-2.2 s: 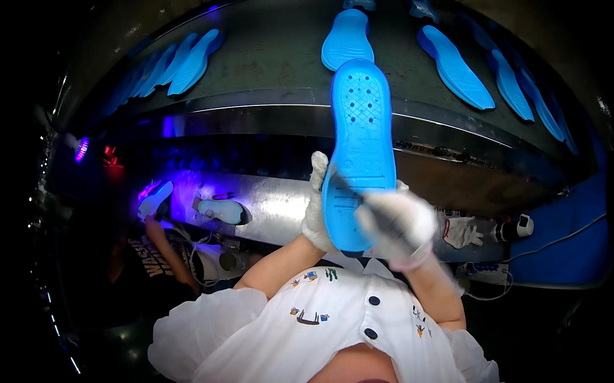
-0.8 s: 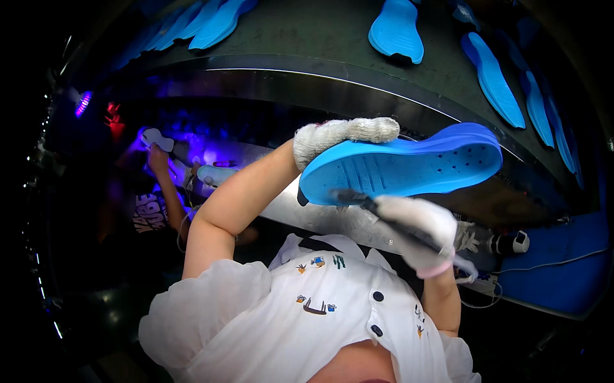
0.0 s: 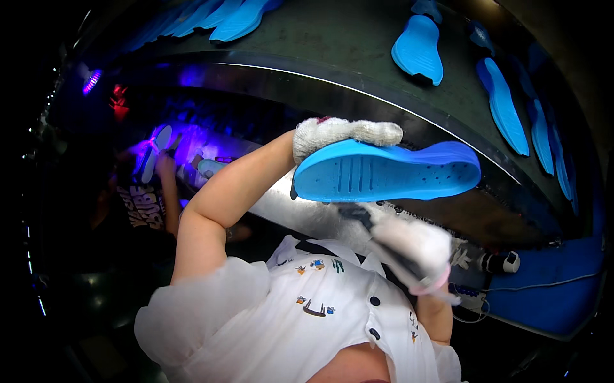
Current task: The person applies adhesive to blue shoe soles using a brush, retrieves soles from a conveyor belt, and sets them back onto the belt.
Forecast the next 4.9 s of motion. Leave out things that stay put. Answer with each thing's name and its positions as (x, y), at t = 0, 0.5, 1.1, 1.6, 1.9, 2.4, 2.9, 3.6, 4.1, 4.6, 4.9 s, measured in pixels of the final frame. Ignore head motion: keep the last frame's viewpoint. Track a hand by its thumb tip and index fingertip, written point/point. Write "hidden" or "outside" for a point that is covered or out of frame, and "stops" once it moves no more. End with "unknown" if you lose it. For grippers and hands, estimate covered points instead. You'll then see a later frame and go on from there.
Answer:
blue shoe sole: (386, 172) (379, 165) hidden hidden hidden (435, 15) stops
blue shoe sole: (243, 19) (243, 19) (243, 19) (264, 15) (301, 41) (326, 88) (399, 142) (400, 163) (397, 144) (405, 142) (408, 160)
black glue brush with tube: (386, 239) (390, 242) (404, 225) (416, 216) (438, 200) (447, 208) (427, 224) (441, 198) (372, 250) (414, 209) (403, 214)
left hand: (389, 124)/(398, 129) (364, 109)/(380, 125) outside/(356, 1) (245, 42)/(239, 33) (250, 90)/(252, 81) (265, 97)/(350, 111) (325, 149)/(403, 159) (332, 153)/(403, 165) (328, 141)/(407, 161) (341, 104)/(411, 139) (365, 107)/(403, 144)
right hand: (382, 239)/(378, 226) (393, 239)/(394, 224) (393, 233)/(405, 219) (408, 222)/(416, 208) (432, 207)/(438, 196) (449, 204)/(448, 195) (415, 209)/(430, 199) (415, 203)/(427, 192) (373, 243)/(375, 233) (391, 228)/(397, 214) (388, 236)/(389, 222)

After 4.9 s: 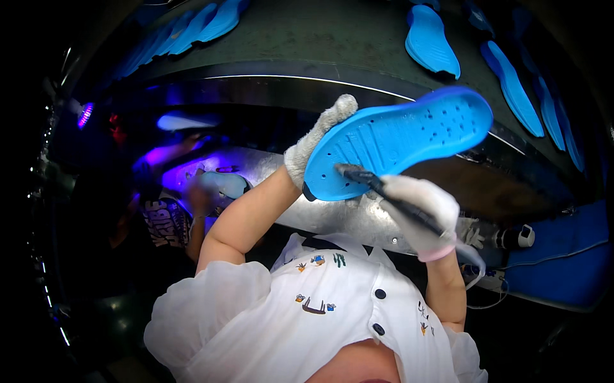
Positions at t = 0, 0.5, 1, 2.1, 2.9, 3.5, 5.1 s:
blue shoe sole: (395, 142) (396, 170) (385, 166) (381, 141) (342, 17) stops
black glue brush with tube: (391, 197) (374, 229) (373, 239) (410, 237) (457, 215) (449, 248) (455, 234)
left hand: (337, 95)/(387, 126) (369, 111)/(386, 128) (369, 112)/(380, 124) (321, 87)/(371, 109) (401, 54)/(428, 74) (477, 119)/(469, 82) (532, 151)/(526, 129)
right hand: (380, 222)/(376, 208) (373, 233)/(370, 221) (383, 237)/(368, 224) (394, 232)/(397, 219) (447, 221)/(456, 209) (445, 245)/(447, 240) unknown

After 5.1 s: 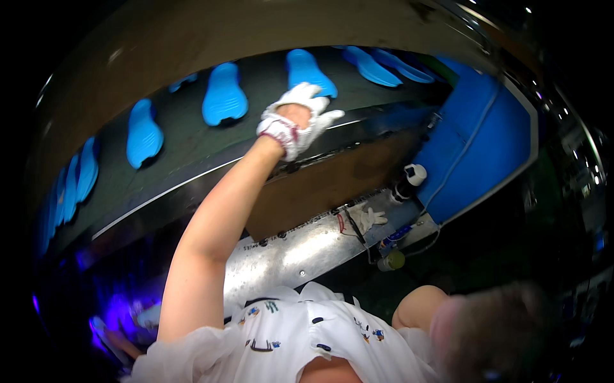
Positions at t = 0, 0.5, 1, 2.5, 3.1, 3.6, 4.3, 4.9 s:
white thermos lid cup: (415, 174) (415, 174) (415, 174) (418, 168) (322, 222) stops
left hand: (336, 115)/(323, 103) (347, 117)/(330, 108) (341, 114)/(324, 110) (332, 116)/(312, 123) (332, 114)/(318, 119) (331, 116)/(308, 124) (328, 118)/(308, 126) (334, 117)/(311, 121)
right hand: (539, 287)/(547, 283) (438, 332)/outside (536, 223)/(534, 220) (417, 170)/(414, 167) (327, 237)/(329, 233) (417, 181)/(421, 180) (412, 175)/(417, 176) (406, 170)/(420, 165)

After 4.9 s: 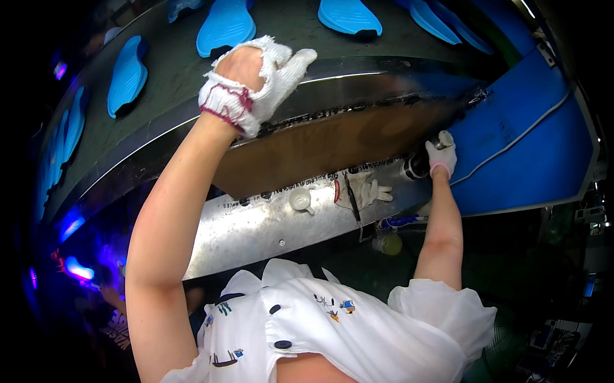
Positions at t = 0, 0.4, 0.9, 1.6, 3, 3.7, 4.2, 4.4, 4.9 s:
black thermos flask: (423, 160) (387, 180) (344, 221) (346, 220) (340, 219) (348, 209) (430, 161) (428, 163) (418, 166)
left hand: (311, 62)/(278, 66) (317, 55)/(296, 69) (313, 52)/(310, 51) (313, 54)/(311, 53) (313, 54)/(309, 53) (319, 53)/(304, 68) (315, 55)/(289, 76) stops
right hand: (426, 142)/(445, 139) (378, 174)/(394, 150) (327, 219)/(338, 200) (329, 217)/(335, 199) (324, 217)/(331, 200) (345, 199)/(349, 175) (436, 144)/(459, 146) (436, 148)/(458, 154) (427, 156)/(444, 156)

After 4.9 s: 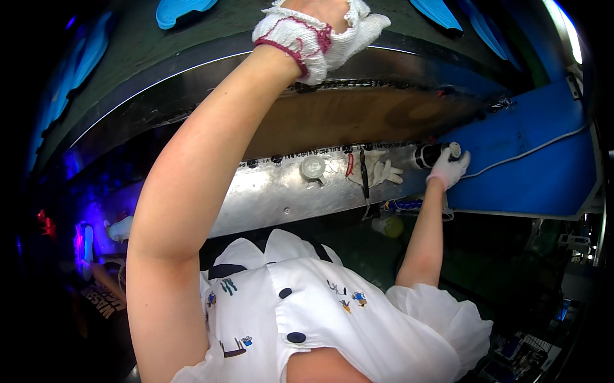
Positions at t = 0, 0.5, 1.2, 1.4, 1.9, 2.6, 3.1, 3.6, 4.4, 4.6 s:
black glue brush with tube: (365, 173) (365, 173) (365, 173) (365, 173) (365, 173) (365, 173) (345, 171) (357, 197) (389, 187) (365, 185)
white thermos lid cup: (313, 169) (311, 167) (396, 152) (411, 157) (412, 163) stops
left hand: (383, 23)/(346, 34) (380, 27)/(340, 34) (376, 25)/(337, 37) (377, 26)/(338, 36) (383, 27)/(347, 31) (377, 27)/(347, 24) (376, 24)/(341, 22) (372, 24)/(346, 18) (364, 27)/(337, 21) (380, 25)/(342, 28)
right hand: (443, 146)/(457, 150) (314, 181)/(321, 176) (389, 165)/(391, 166) (402, 166)/(403, 168) (402, 169)/(403, 173) (364, 195)/(341, 193) (355, 185)/(343, 174) (362, 200)/(360, 199) (387, 192)/(389, 187) (363, 182)/(365, 181)

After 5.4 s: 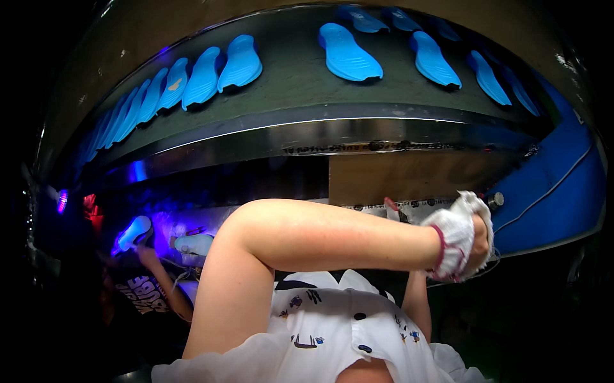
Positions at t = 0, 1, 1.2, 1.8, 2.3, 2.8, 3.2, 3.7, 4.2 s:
blue shoe sole: (240, 64) (240, 64) (240, 64) (233, 73) (243, 65) (237, 91) (250, 77) (287, 102) (346, 130)
black glue brush with tube: (401, 216) (417, 229) (419, 229) (426, 231) (410, 214) (421, 209) (420, 202) (429, 185) (398, 149)
left hand: (443, 205)/(437, 215) (389, 273)/(407, 263) (392, 249)/(399, 241) (290, 81)/(286, 76) (257, 103)/(258, 97) (230, 124)/(226, 100) (215, 86)/(265, 67) (231, 123)/(320, 110) (297, 151)/(357, 148)
right hand: (419, 231)/(417, 229) (432, 247)/(428, 238) (438, 240)/(432, 231) (439, 236)/(437, 228) (418, 220)/(415, 213) (427, 212)/(424, 203) (428, 207)/(424, 201) (442, 180)/(437, 171) (373, 151)/(385, 140)

